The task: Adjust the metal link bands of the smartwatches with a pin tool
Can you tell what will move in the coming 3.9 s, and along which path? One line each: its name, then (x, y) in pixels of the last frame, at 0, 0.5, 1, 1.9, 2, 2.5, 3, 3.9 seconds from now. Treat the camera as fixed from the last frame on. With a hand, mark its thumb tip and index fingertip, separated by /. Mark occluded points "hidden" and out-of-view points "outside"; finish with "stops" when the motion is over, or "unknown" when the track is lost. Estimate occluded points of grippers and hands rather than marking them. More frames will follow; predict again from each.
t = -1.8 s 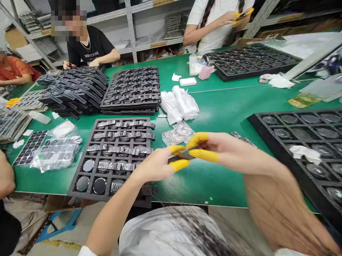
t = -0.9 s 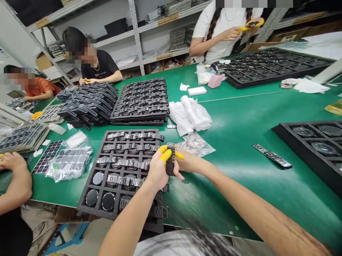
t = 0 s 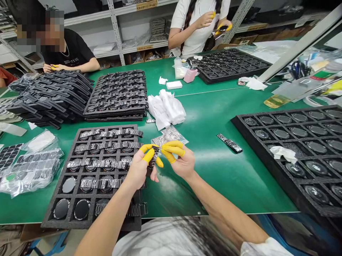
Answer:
black metal link band: (153, 158) (152, 161) (151, 163) (156, 172) (159, 175) (164, 169) (167, 166) (158, 155)
round black smartwatch case: (82, 209) (82, 209) (82, 209) (82, 209) (82, 209) (75, 199) (65, 185) (150, 152)
left hand: (159, 149)/(157, 149) (158, 152)/(156, 157) (160, 156)/(154, 161) (162, 159)/(168, 167) (165, 166)/(169, 163) (80, 219)/(78, 216) (76, 184)/(74, 178) (145, 157)/(159, 147)
right hand: (163, 150)/(162, 152) (162, 152)/(154, 148) (160, 157)/(151, 151) (168, 167)/(162, 162) (173, 160)/(169, 159) (171, 157)/(169, 153) (168, 152)/(167, 153) (155, 160)/(155, 163)

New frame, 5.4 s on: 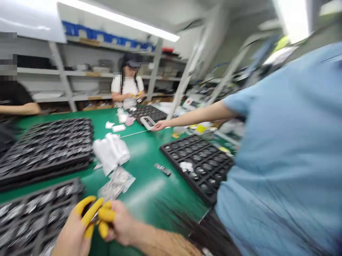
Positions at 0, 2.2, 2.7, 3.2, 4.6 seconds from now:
black metal link band: hidden hidden (105, 198) (104, 203) (101, 214)

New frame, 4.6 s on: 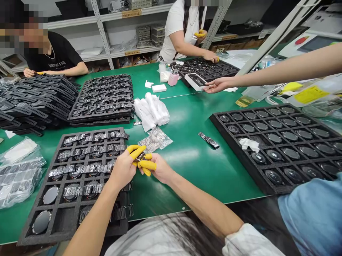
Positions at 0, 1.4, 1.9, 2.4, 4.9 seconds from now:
black metal link band: (142, 158) hidden hidden (86, 210) hidden
round black smartwatch case: (136, 156) hidden hidden (77, 219) hidden
black metal link band: (208, 140) (208, 140) (208, 140) (208, 140) (205, 151)

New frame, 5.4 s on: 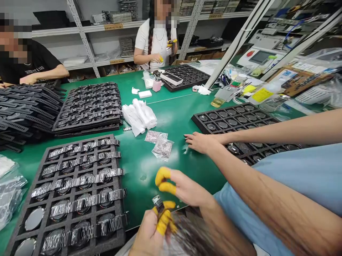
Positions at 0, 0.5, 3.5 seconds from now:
black metal link band: (159, 205) hidden (61, 239)
round black smartwatch case: (159, 215) hidden (59, 242)
clear bag of metal pins: (163, 149) (158, 150) (158, 166)

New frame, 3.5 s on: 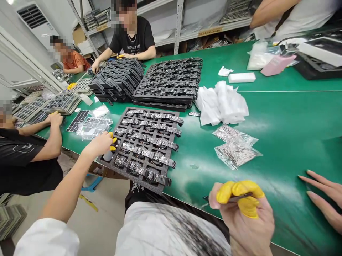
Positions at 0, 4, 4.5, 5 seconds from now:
black metal link band: (232, 198) hidden hidden (156, 170)
round black smartwatch case: (113, 142) hidden hidden (145, 179)
clear bag of metal pins: (237, 154) (233, 152) (232, 152) (228, 149)
right hand: (244, 194)/(235, 195) (233, 158)/(232, 160) (239, 154)/(237, 155) (198, 167)/(188, 164)

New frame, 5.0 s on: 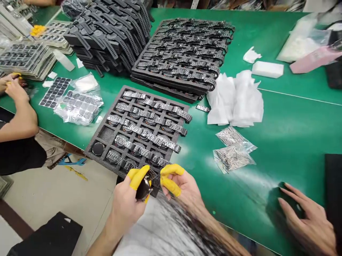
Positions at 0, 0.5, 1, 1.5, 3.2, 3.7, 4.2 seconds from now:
black metal link band: (155, 179) (152, 186) (148, 195) (151, 196) (152, 200) (150, 202) (143, 195)
round black smartwatch case: (142, 188) (141, 200) (136, 206) (137, 207) (142, 189) (141, 190) (130, 194)
left hand: (141, 186)/(148, 168) (140, 197)/(148, 180) (147, 207)/(149, 190) (147, 206)/(151, 191) (148, 204)/(157, 183) (147, 208)/(156, 183) (130, 206)/(134, 183)
right hand: (208, 192)/(193, 179) (157, 183)/(159, 183) (204, 197)/(191, 174) (279, 199)/(276, 181) outside/(277, 237) outside/(274, 234) (151, 209)/(147, 185)

